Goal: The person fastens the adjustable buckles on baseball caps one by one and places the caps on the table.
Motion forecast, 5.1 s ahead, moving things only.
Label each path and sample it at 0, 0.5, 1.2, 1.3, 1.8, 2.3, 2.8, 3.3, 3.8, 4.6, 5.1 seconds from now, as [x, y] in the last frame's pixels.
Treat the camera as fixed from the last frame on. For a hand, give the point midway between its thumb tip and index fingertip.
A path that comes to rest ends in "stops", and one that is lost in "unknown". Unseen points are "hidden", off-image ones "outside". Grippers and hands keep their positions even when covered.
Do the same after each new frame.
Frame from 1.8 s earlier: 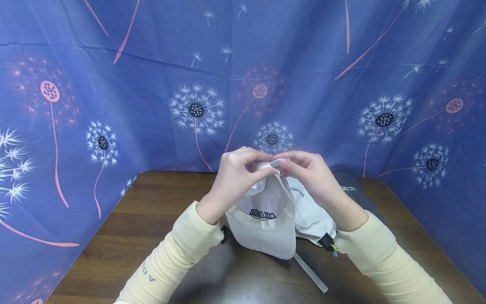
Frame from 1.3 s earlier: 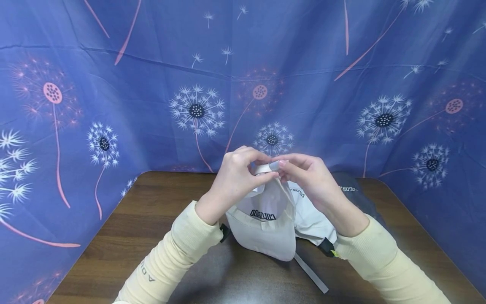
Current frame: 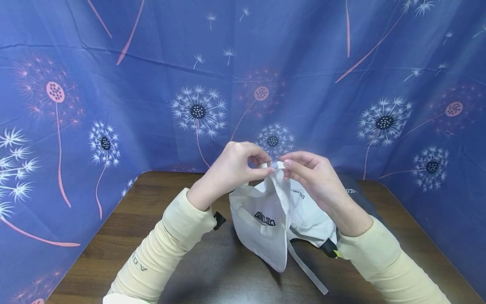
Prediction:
white cap with black lettering: [262, 219] [253, 218] [256, 214] [254, 215] [253, 216] [254, 217] [254, 219] [256, 229] [266, 231] [268, 223] [266, 219]
left hand: [275, 168] [271, 165] [269, 168] [269, 170] [268, 170] [270, 170] [271, 175] [274, 180] [276, 179] [246, 181] [247, 193]
right hand: [287, 162] [294, 156] [303, 157] [303, 159] [293, 166] [272, 168] [273, 172] [276, 175] [282, 176] [284, 177] [289, 173]

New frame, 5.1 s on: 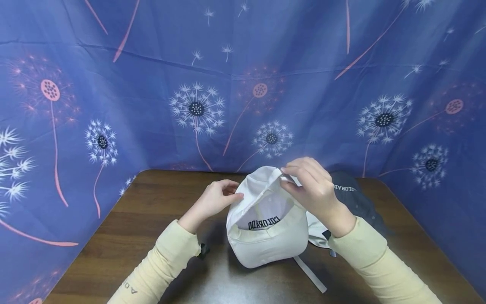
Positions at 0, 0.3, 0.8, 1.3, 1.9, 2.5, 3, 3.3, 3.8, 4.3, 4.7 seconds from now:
white cap with black lettering: [266, 219] [268, 219] [264, 220] [255, 208] [240, 192] [238, 187] [231, 198] [226, 203] [217, 212] [212, 215] [208, 210]
left hand: [246, 192] [248, 200] [244, 201] [239, 190] [230, 173] [225, 160] [220, 166] [214, 171] [203, 183] [195, 194] [192, 199]
right hand: [288, 172] [289, 172] [289, 176] [287, 194] [276, 217] [276, 192] [259, 178] [247, 186] [238, 198] [231, 204] [227, 203]

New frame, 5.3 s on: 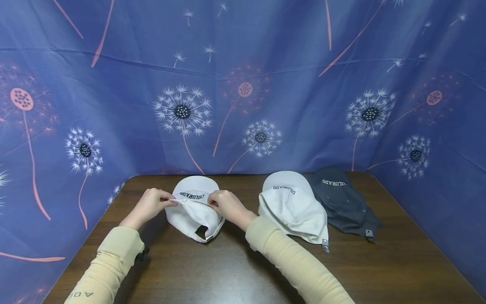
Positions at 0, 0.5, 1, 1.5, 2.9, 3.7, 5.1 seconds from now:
white cap with black lettering: [195, 209] [194, 206] [194, 206] [196, 205] [186, 201] stops
left hand: [178, 205] [176, 207] [176, 206] [188, 204] [256, 209] [274, 213] [274, 192]
right hand: [213, 206] [210, 208] [212, 207] [226, 200] [290, 212] [299, 222] [300, 189]

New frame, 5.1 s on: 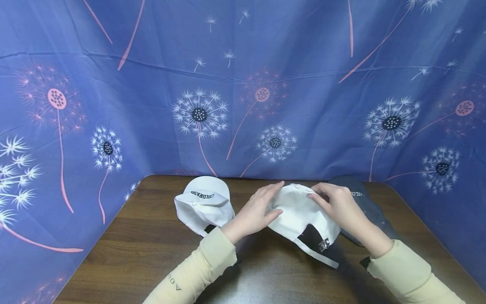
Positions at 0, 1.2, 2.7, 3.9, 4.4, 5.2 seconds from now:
white cap with gray lettering: [302, 215] [276, 226] [267, 213] [259, 207] [258, 207] [254, 208]
left hand: [288, 198] [263, 207] [253, 190] [249, 185] stops
right hand: [315, 196] [290, 201] [294, 201] [277, 231] [276, 230] [281, 232]

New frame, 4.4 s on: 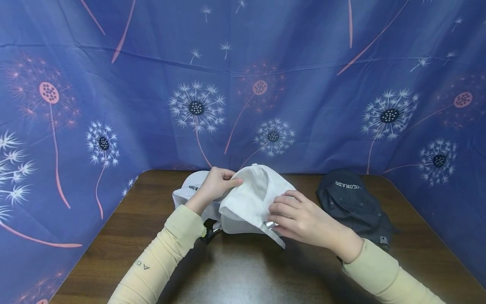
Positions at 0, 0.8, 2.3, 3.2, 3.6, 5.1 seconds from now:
white cap with gray lettering: [256, 201] [252, 202] [255, 212] [255, 212] [257, 212] [256, 199]
left hand: [247, 180] [245, 179] [280, 195] [281, 194] [283, 195] [273, 237]
right hand: [274, 224] [279, 226] [290, 206] [293, 208] [298, 203] [297, 192]

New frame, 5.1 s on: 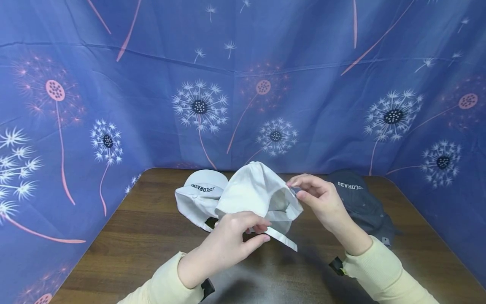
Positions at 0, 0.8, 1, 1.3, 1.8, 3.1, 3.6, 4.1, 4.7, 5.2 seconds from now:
left hand: [275, 236] [285, 260] [288, 255] [292, 250] [290, 250] [270, 233] [261, 218] [259, 201] [259, 187] [257, 177]

